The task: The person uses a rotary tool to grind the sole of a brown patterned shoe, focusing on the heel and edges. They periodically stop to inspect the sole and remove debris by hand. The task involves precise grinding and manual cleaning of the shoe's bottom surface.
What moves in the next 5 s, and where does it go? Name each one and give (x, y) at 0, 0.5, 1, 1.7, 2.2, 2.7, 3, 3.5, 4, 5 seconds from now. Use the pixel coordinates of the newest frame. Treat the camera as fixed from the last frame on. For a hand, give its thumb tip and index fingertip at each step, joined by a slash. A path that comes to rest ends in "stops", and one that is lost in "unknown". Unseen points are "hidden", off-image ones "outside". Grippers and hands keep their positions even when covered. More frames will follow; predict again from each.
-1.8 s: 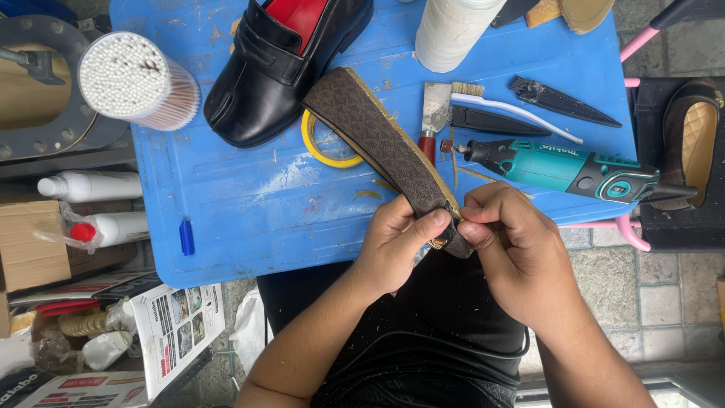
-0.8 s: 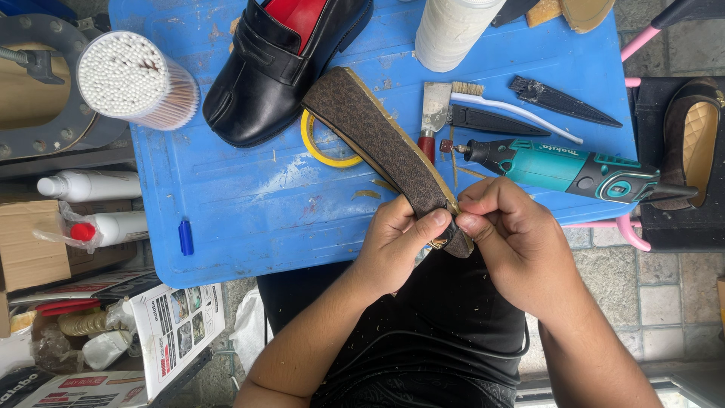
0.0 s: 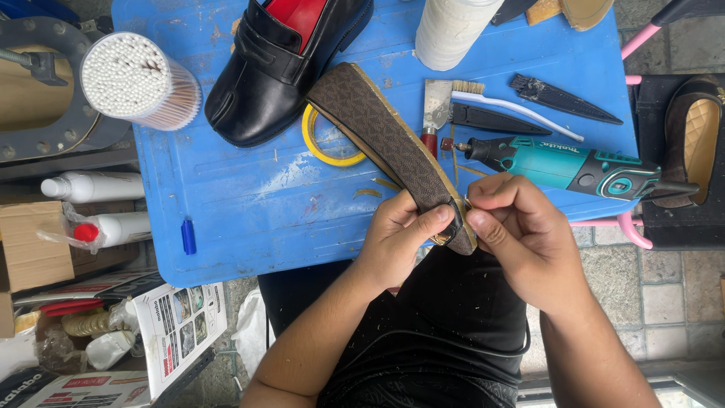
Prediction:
brown patterned flat shoe: (392, 151) (387, 150) (390, 152) (390, 152) (365, 157) (357, 150) (355, 132) (380, 148) (375, 160) (375, 160)
teal rotary tool: (560, 165) (560, 165) (560, 165) (560, 165) (560, 165) (560, 165) (560, 165) (526, 161) (580, 209) (538, 219)
yellow utility knife: hidden (497, 232) hidden hidden (449, 239) (441, 176) (410, 123) (443, 141) stops
left hand: (443, 213)/(454, 209) (442, 213)/(452, 213) (445, 216)/(452, 217) (430, 223)/(439, 220) (400, 238)/(406, 231) (347, 205)/(367, 203) (318, 183)/(338, 176) (363, 231)/(332, 214) (456, 300)/(426, 259) (460, 265)/(413, 206)
right hand: (475, 218)/(480, 209) (465, 222)/(472, 217) (467, 216)/(471, 212) (473, 209)/(477, 184) (418, 233)/(427, 227) (414, 176)/(435, 184) (400, 142)/(408, 96) (504, 191)/(514, 130) (582, 184)/(556, 168) (570, 191)/(547, 160)

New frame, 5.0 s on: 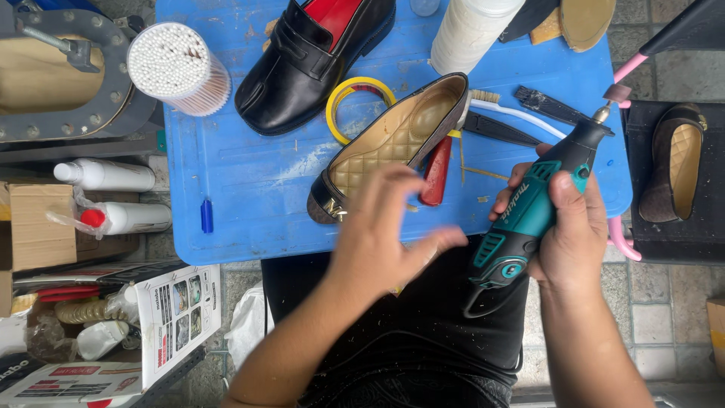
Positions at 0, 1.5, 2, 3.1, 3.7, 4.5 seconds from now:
brown patterned flat shoe: (392, 147) (414, 154) stops
teal rotary tool: (535, 210) (497, 191) (493, 192) (489, 192) (492, 191) (475, 217)
left hand: (464, 243)/(423, 186) (403, 164)/(412, 154) (402, 162)/(411, 155) stops
right hand: (565, 177)/(544, 153) (464, 214)/(482, 158) (462, 215)/(477, 160) (459, 216)/(476, 160) (461, 213)/(477, 161) (447, 246)/(458, 189)

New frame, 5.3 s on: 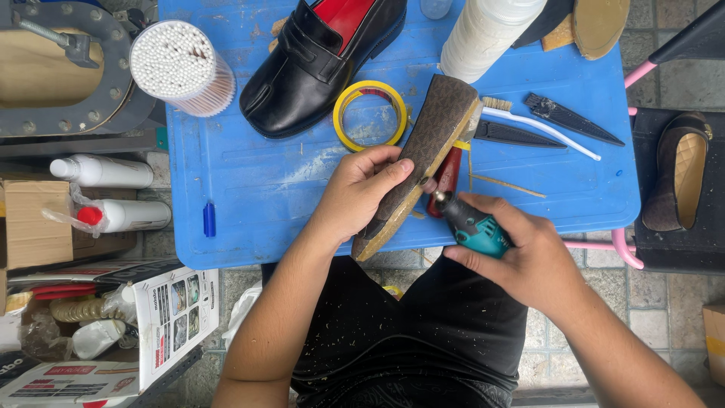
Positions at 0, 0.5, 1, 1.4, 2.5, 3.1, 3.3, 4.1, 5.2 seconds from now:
teal rotary tool: (477, 229) (479, 220) (475, 229) (476, 227) (460, 244) (460, 244) (465, 239) (457, 254) (493, 234)
left hand: (409, 164)/(415, 156) (406, 163)/(414, 158) (407, 163)/(413, 157) (407, 163)/(413, 155) (405, 162)/(417, 158) (405, 161)/(417, 157) (407, 161)/(416, 157) (404, 162)/(413, 163) (428, 174)/(432, 177)
right hand: (449, 259)/(461, 201) (450, 246)/(471, 193) (447, 257)/(458, 201) (449, 253)/(463, 198) (435, 273)/(447, 211) (433, 271)/(444, 210) (438, 264)/(451, 207) (432, 285)/(443, 226) (467, 258)/(483, 202)

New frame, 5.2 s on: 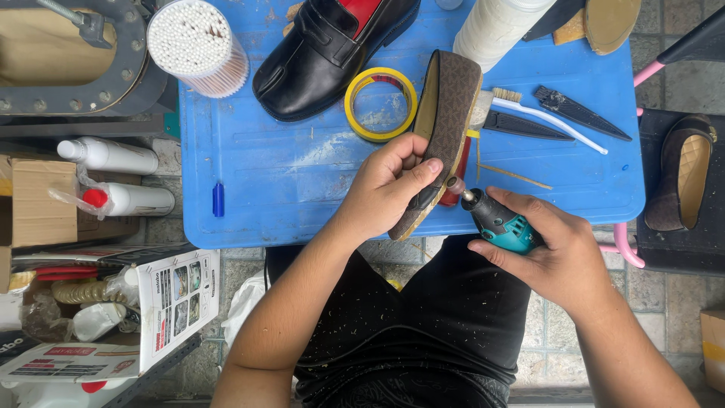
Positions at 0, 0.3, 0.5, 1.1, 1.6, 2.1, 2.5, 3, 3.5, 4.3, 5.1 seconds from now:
teal rotary tool: (501, 226) (499, 231) (496, 236) (493, 234) (489, 239) (496, 229) (497, 228) (497, 230) (494, 235) (488, 242) (487, 247)
right hand: (474, 249)/(492, 193) (471, 256)/(487, 200) (467, 259)/(485, 203) (465, 258)/(481, 203) (464, 266)/(478, 209) (467, 252)/(490, 200) (467, 253)/(488, 199) (469, 254)/(489, 200) (465, 261)/(485, 206) (461, 266)/(483, 210) (459, 270)/(480, 216)

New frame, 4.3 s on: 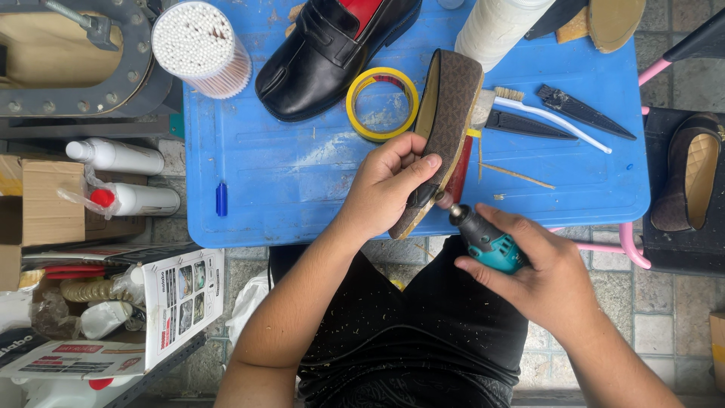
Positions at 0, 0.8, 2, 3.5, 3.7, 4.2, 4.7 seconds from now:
teal rotary tool: (489, 243) (488, 247) (488, 247) (489, 244) (489, 244) (481, 257) (480, 260)
right hand: (462, 266)/(484, 210) (460, 270)/(481, 216) (460, 273)/(479, 217) (460, 269)/(481, 215) (460, 269)/(481, 215) (454, 282)/(471, 223) (453, 283)/(470, 229)

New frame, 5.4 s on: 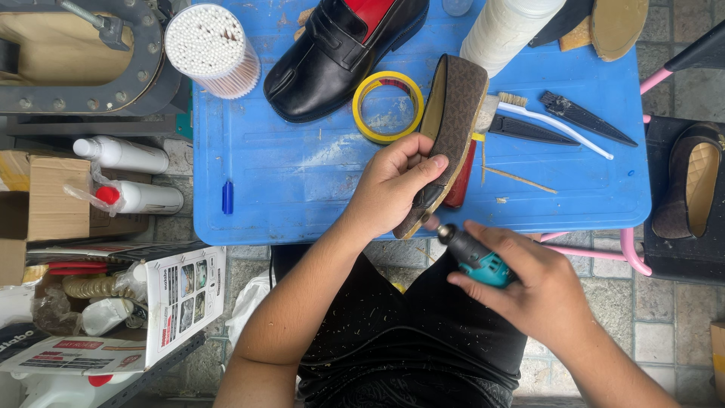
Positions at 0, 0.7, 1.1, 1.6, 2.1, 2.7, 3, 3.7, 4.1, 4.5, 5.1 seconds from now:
teal rotary tool: (480, 261) (485, 252) (496, 248) (487, 256) (487, 262) (491, 260) (492, 258) (481, 268) (492, 254) (489, 257) (486, 260)
right hand: (454, 283)/(469, 228) (458, 272)/(480, 226) (470, 270)/(489, 217) (463, 278)/(481, 225) (462, 284)/(478, 227) (466, 282)/(484, 227) (466, 281)/(486, 228) (457, 285)/(477, 238) (465, 276)/(488, 225) (463, 275)/(489, 233) (461, 280)/(483, 229)

